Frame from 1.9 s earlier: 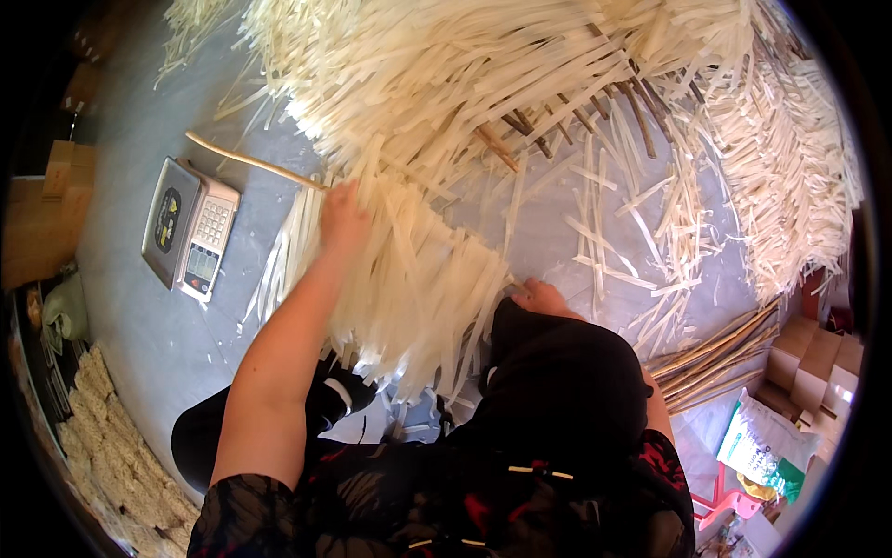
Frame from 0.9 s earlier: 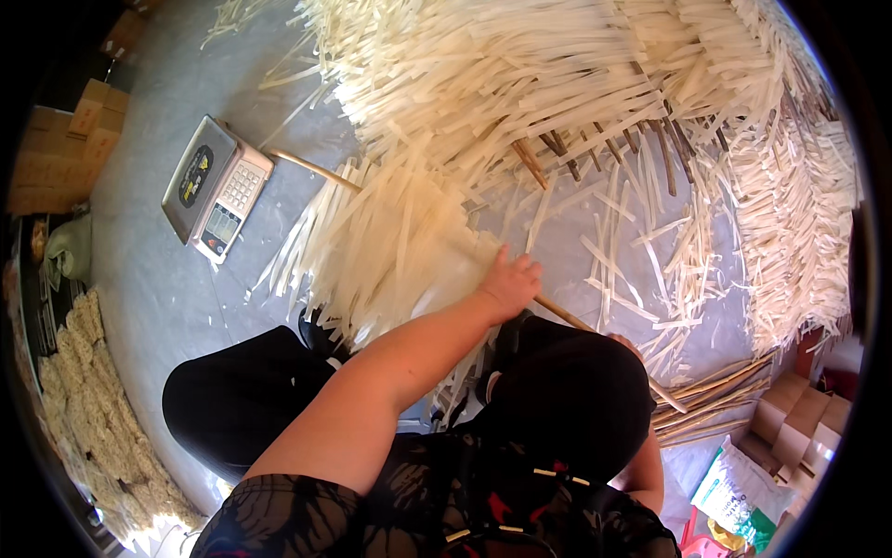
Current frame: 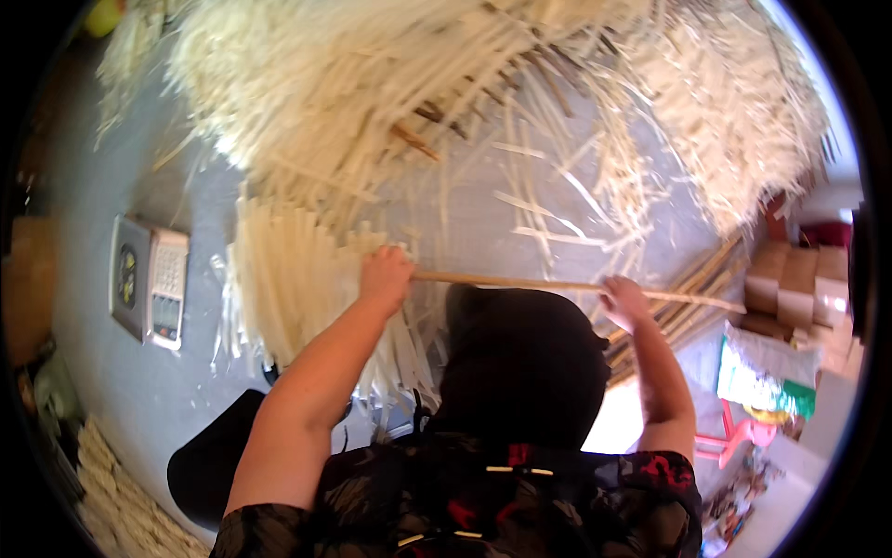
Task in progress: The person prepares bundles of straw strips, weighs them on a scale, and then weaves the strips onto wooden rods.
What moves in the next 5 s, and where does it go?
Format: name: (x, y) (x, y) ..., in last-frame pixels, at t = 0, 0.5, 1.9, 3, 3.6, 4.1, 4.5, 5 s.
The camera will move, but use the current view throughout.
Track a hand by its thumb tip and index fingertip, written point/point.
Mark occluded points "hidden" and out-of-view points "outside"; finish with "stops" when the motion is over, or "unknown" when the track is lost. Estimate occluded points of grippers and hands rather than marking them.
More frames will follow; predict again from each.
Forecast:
long wooden rod: (537, 285) (618, 291) hidden hidden hidden hidden hidden hidden
clear plastic bag: (613, 423) (613, 423) (613, 423) (613, 423) (606, 442) (620, 447) (646, 436) (604, 427)
large bundle of pale strips: (307, 286) (331, 286) (441, 459) stops
left hand: (409, 280)/(411, 275) (381, 282)/(384, 267) (362, 343)/(361, 326) (344, 340)/(335, 317) (338, 341)/(329, 315) (327, 327)/(333, 301) (341, 311)/(348, 289) (309, 329)/(314, 313)
right hand: (596, 298)/(596, 286) (625, 298)/(616, 286) (533, 366)/(563, 358) (569, 360)/(575, 351) (561, 420)/(578, 423) (611, 436)/(609, 436) (671, 453)/(669, 443) (603, 429)/(606, 430)

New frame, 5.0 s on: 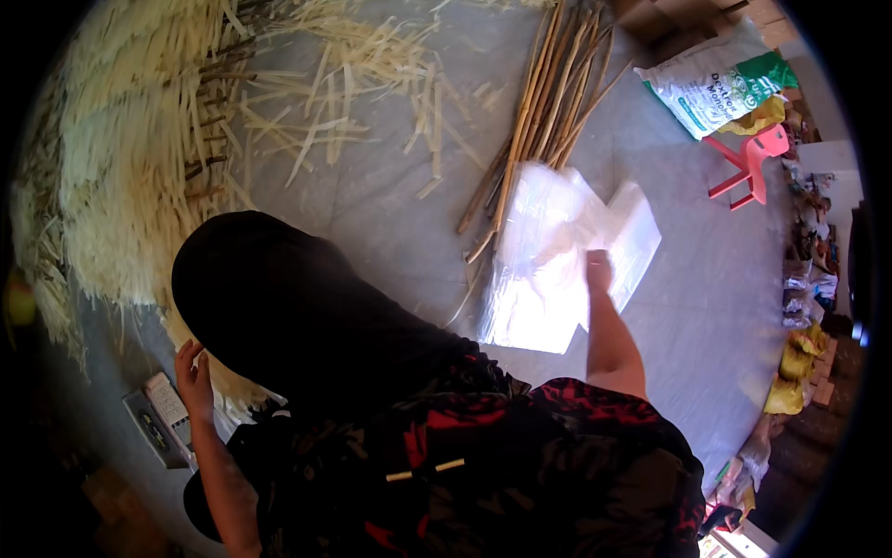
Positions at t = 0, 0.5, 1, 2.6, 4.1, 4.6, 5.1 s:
clear plastic bag: (560, 254) (560, 252) (575, 255) (559, 267) (99, 441) (108, 438) (111, 437)
left hand: (198, 358)/(195, 347) (204, 351)/(199, 337) (199, 333)/(198, 321) (187, 349)/(187, 338) (133, 379)/(143, 368) (152, 376)/(157, 366) (155, 386)/(159, 383)
right hand: (574, 257)/(582, 255) (524, 269)/(533, 271) (602, 261)/(608, 246) (572, 263)/(577, 249) (145, 379)/(147, 372) (152, 377)/(153, 364) (128, 342)/(129, 332)

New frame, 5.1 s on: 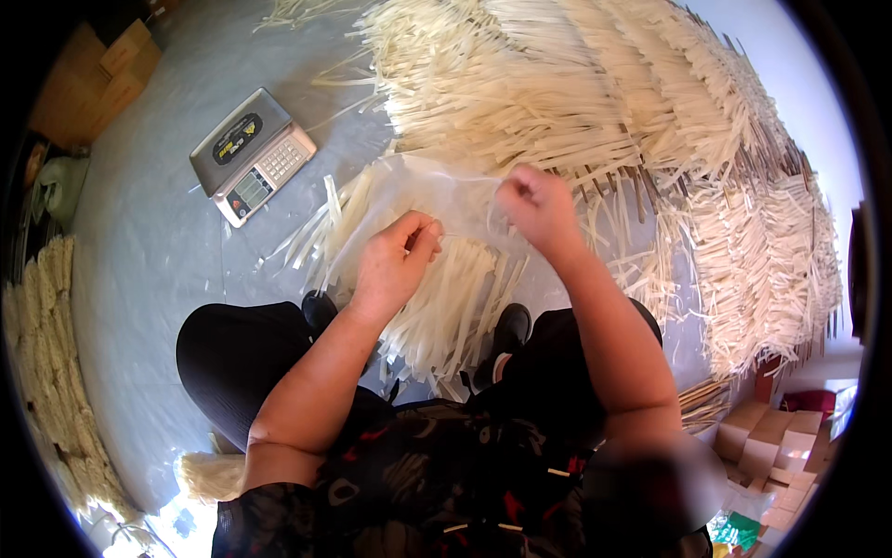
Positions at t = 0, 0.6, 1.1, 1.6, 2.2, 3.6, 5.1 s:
clear plastic bag: (432, 202) (405, 198) (460, 214) (427, 173) (486, 189) (555, 234) (245, 264)
left hand: (437, 233)/(434, 233) (408, 224)/(405, 187) (406, 198)/(409, 177) (309, 145)/(334, 154) (365, 150)/(354, 146) (447, 279)/(415, 197) (241, 204)/(219, 176)
right hand: (496, 199)/(508, 202) (445, 230)/(456, 219) (530, 142)/(530, 131) (437, 293)/(410, 255) (428, 226)/(435, 229) (666, 86)/(638, 81) (315, 169)/(314, 170)

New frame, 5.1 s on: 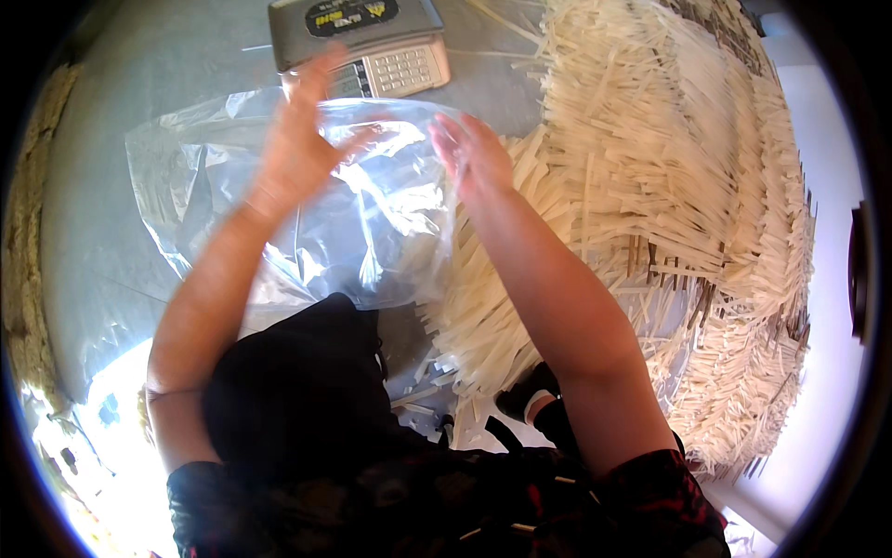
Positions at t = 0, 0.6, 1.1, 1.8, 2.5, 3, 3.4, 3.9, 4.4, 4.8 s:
clear plastic bag: (314, 209) (312, 170) (301, 183) stops
large bundle of pale strips: (495, 279) (495, 279) (484, 258) (526, 259) (512, 247) (525, 237) (518, 238) (527, 233) (549, 199) (549, 199)
thick handful of pale strips: hidden hidden hidden hidden hidden hidden hidden (454, 253) (419, 244) (432, 255)
left hand: (349, 118)/(332, 55) (413, 229)/(427, 232) (466, 156)/(422, 129) (475, 268)/(445, 253) (458, 256)/(435, 239) (424, 268)/(417, 250) (427, 256)/(424, 256) (412, 254)/(410, 256) (419, 232)/(414, 244) (416, 236)/(408, 245)
right hand: (468, 120)/(456, 115) (404, 114)/(387, 114) (554, 338)/(542, 352) (597, 233)/(606, 220) (463, 159)/(466, 150) (476, 256)/(520, 230) (437, 262)/(488, 229) (510, 245)/(519, 240) (418, 249)/(437, 234) (501, 229)/(517, 220)

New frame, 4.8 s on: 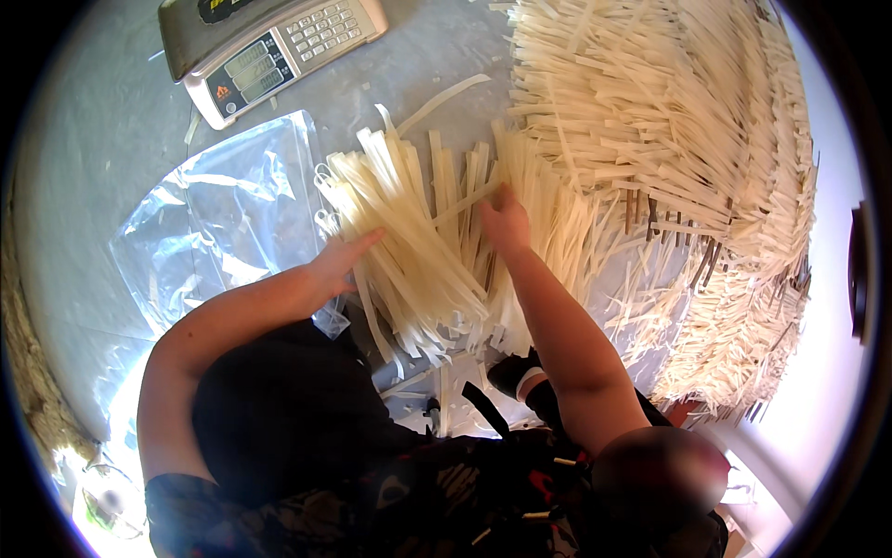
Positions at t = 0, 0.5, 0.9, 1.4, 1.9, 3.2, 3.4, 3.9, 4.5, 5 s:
clear plastic bag: (223, 223) (223, 223) (223, 223) (223, 223) (223, 223) (228, 225) (217, 227) (205, 211) (217, 209) (225, 232)
thick handful of pale strips: (401, 244) (395, 242) (394, 240) (392, 239) (392, 235) (471, 198) (384, 216) (327, 253) (296, 277) (324, 293)
small handful of pale strips: hidden hidden hidden hidden hidden (374, 197) (374, 197) (374, 197) (374, 197) (395, 198)
single pale strip: (439, 99) (439, 99) (424, 109) (552, 65) hidden hidden hidden hidden hidden hidden
left hand: (379, 229)/(374, 233) (376, 232)/(368, 234) (379, 235)/(373, 234) (376, 236)/(373, 236) (378, 206)/(388, 223) (299, 232)/(305, 210) (277, 223)/(277, 205) (312, 243)/(324, 226) (297, 228)/(303, 221) (312, 255)/(313, 251)
right hand: (481, 200)/(500, 186) (442, 170)/(433, 156) (433, 133)/(432, 114) (515, 127)/(523, 131) (372, 273)/(417, 197) (462, 236)/(469, 189) (408, 266)/(403, 197) (351, 280)/(333, 215) (319, 298)/(297, 253) (379, 230)/(422, 172)

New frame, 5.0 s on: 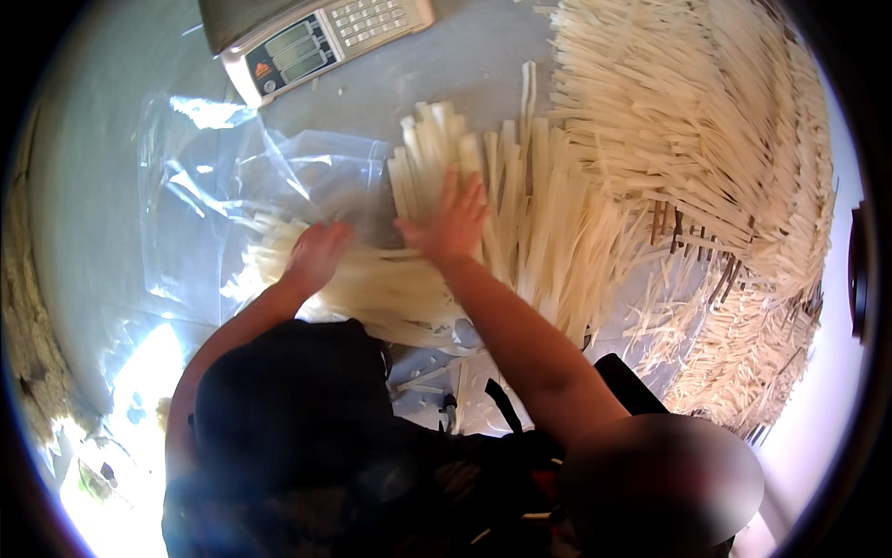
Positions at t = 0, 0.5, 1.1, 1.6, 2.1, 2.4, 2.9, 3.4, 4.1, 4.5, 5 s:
clear plastic bag: (258, 209) (256, 205) (257, 203) (257, 203) (241, 197) (225, 200) (242, 189) (239, 189) (288, 181) (293, 174) (302, 192)
large bundle of pale strips: (551, 230) (551, 230) (551, 230) (551, 230) (551, 230) (551, 230) (551, 230) (551, 230) (551, 230) (581, 227) (581, 246)
small handful of pale strips: (446, 188) (488, 200) (501, 196) (477, 191) (500, 186) (402, 236) (368, 227) (376, 220) stops
left hand: (345, 240)/(345, 236) (342, 241)/(340, 238) (326, 223)/(326, 217) (349, 252)/(349, 240) (304, 202)/(310, 201) (258, 193)/(263, 187) (344, 214)/(344, 201) (319, 173)/(318, 167) (366, 213)/(364, 196) (363, 219)/(363, 192) (425, 170)/(438, 125)
right hand: (414, 220)/(463, 166) (448, 220)/(516, 179) (478, 210)/(528, 164) (463, 213)/(505, 158) (491, 202)/(507, 164) (445, 254)/(422, 214) (378, 240)/(367, 200) (440, 200)/(438, 189) (428, 157)/(424, 141) (490, 233)/(496, 201) (545, 263)/(560, 252)

